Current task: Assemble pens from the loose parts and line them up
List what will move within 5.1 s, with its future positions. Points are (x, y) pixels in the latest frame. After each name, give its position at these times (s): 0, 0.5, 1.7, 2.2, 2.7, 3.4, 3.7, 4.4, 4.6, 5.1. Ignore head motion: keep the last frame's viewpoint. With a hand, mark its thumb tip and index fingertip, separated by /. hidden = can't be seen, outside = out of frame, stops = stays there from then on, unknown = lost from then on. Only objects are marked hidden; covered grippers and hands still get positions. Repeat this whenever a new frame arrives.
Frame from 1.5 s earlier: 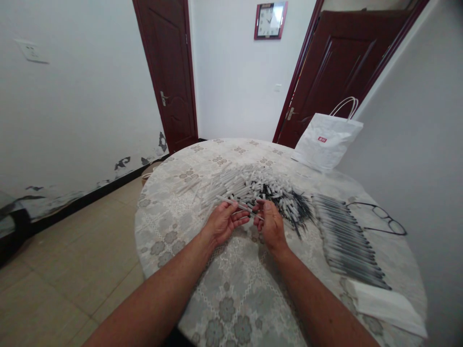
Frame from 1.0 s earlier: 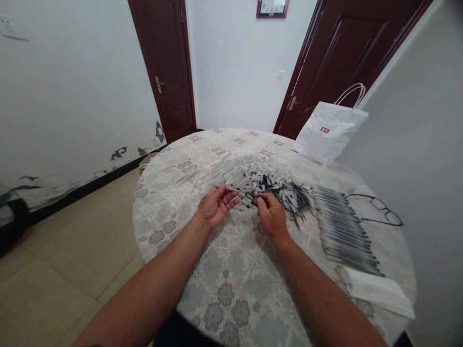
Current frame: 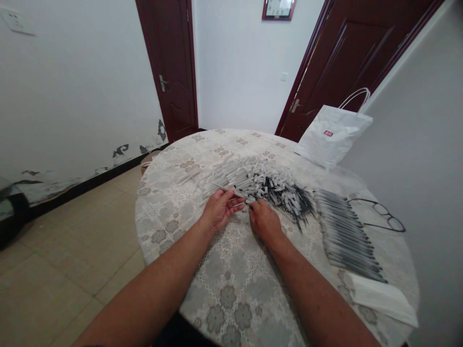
translucent gray pen barrel: (229, 191) (239, 194) (236, 195) (238, 196) (237, 197) (238, 196) (238, 196) (239, 197) stops
left hand: (235, 189)/(233, 193) (238, 190)/(235, 194) (245, 197)/(241, 197) (245, 198)/(242, 199) (246, 199)/(242, 199) stops
right hand: (251, 210)/(251, 209) (257, 201)/(255, 202) stops

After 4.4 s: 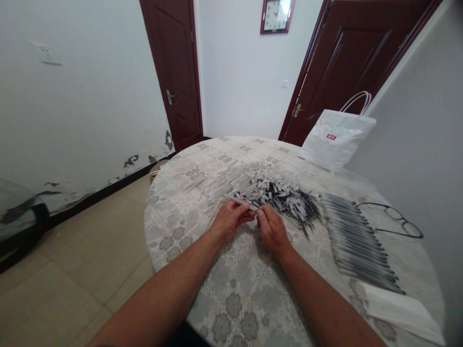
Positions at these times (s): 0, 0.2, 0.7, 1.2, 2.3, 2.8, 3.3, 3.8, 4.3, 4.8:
translucent gray pen barrel: (243, 203) (244, 203) (246, 204) (279, 201) (276, 213) (269, 215) (270, 214) (267, 214) stops
left hand: (249, 204)/(247, 206) (251, 205)/(248, 207) (251, 206)/(249, 207) (230, 195)/(231, 196) (236, 222)/(239, 218) (249, 214)/(247, 206) (248, 214)/(251, 210) (242, 204)/(239, 202) (245, 206)/(241, 206) (246, 207)/(242, 208)
right hand: (260, 212)/(258, 221) (261, 212)/(260, 221) (261, 210)/(258, 219) (295, 210)/(295, 209) (294, 220)/(292, 218) (292, 222)/(289, 218) (294, 222)/(290, 217) (289, 223)/(286, 219) (288, 223)/(285, 218) (285, 226)/(280, 219)

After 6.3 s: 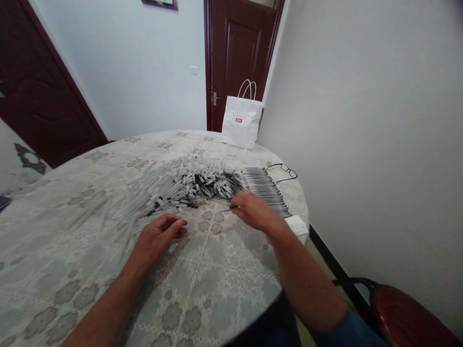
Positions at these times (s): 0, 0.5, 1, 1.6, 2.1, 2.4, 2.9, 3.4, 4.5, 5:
translucent gray pen barrel: (231, 209) (272, 204) (267, 200) hidden hidden hidden hidden hidden hidden hidden
left hand: (185, 221)/(184, 224) (180, 221)/(178, 224) (170, 219)/(170, 222) (155, 221)/(159, 218) (162, 229)/(165, 225) (166, 232)/(168, 230) (171, 230)/(174, 231) (173, 229)/(176, 228) (172, 222)/(177, 215) (174, 224)/(179, 218)
right hand: (234, 211)/(231, 212) (276, 206)/(272, 206) (263, 201)/(259, 201) (188, 219)/(184, 214) (201, 206)/(196, 203) (204, 203)/(201, 199) (202, 203)/(203, 202) (200, 204)/(200, 203) (190, 204)/(189, 205) (186, 212)/(186, 211)

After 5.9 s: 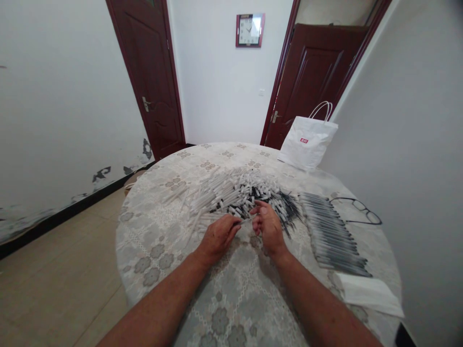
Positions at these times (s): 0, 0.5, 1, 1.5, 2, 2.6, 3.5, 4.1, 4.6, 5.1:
translucent gray pen barrel: (242, 221) (239, 223) (235, 212) (221, 205) (224, 208) (223, 208) (223, 208) (225, 209) (228, 211) (231, 210)
left hand: (239, 229)/(242, 225) (241, 229)/(241, 221) (226, 209)/(226, 211) (212, 207)/(214, 206) (218, 207)/(218, 206) (220, 205)/(218, 208) (221, 206)/(219, 207) (223, 206)/(221, 208) stops
right hand: (263, 208)/(255, 203) (248, 215)/(244, 218) (262, 206)/(252, 212) (249, 223)/(246, 222) (251, 223)/(252, 222) (248, 216)/(247, 213) (246, 217)/(247, 215) (247, 217)/(247, 213) (248, 218)/(246, 216) (252, 214)/(250, 224)

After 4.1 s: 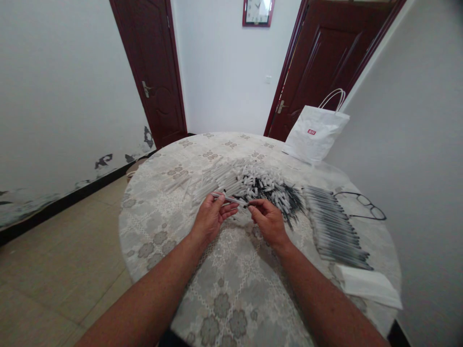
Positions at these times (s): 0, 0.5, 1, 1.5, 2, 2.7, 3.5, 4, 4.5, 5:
translucent gray pen barrel: (228, 199) (231, 201) (234, 201) (234, 201) (233, 202) (233, 201) (236, 201) (235, 201) (239, 201) (257, 197)
left hand: (226, 196)/(223, 198) (227, 196)/(223, 200) (229, 198)/(225, 200) (230, 198)/(226, 201) (228, 197)/(225, 201) (229, 198)/(226, 200) (231, 199)/(227, 201) (230, 200)/(227, 202) (229, 204)/(225, 204) (223, 230)/(225, 228)
right hand: (250, 207)/(250, 204) (251, 209)/(249, 206) (255, 205)/(252, 215) (255, 207)/(252, 216) (252, 209)/(251, 214) (254, 208)/(252, 213) (257, 204)/(254, 216) (257, 204)/(254, 218) (258, 204)/(256, 208) (271, 197)/(268, 201)

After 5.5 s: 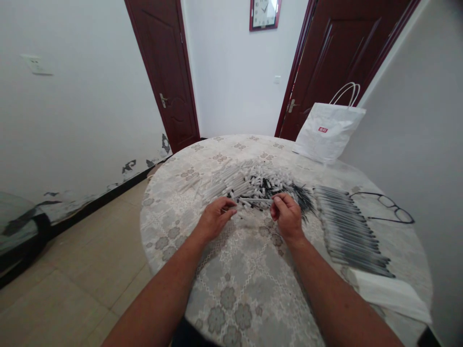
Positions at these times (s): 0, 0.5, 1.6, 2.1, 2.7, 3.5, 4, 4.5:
translucent gray pen barrel: (255, 200) (251, 203) (237, 201) (234, 206) (239, 204) (348, 227) (354, 236) hidden
left hand: (236, 212)/(237, 207) (233, 208)/(234, 204) (222, 195)/(223, 192) (221, 195)/(223, 192) (228, 197)/(229, 195) (239, 206)/(237, 206) (239, 208)/(237, 207) (236, 207)/(236, 207)
right hand: (277, 198)/(274, 200) (273, 200)/(271, 202) (252, 215)/(249, 210) (247, 219)/(244, 215) (250, 212)/(249, 218) (356, 229)/(349, 229) (365, 240)/(354, 238) (305, 220)/(300, 219)

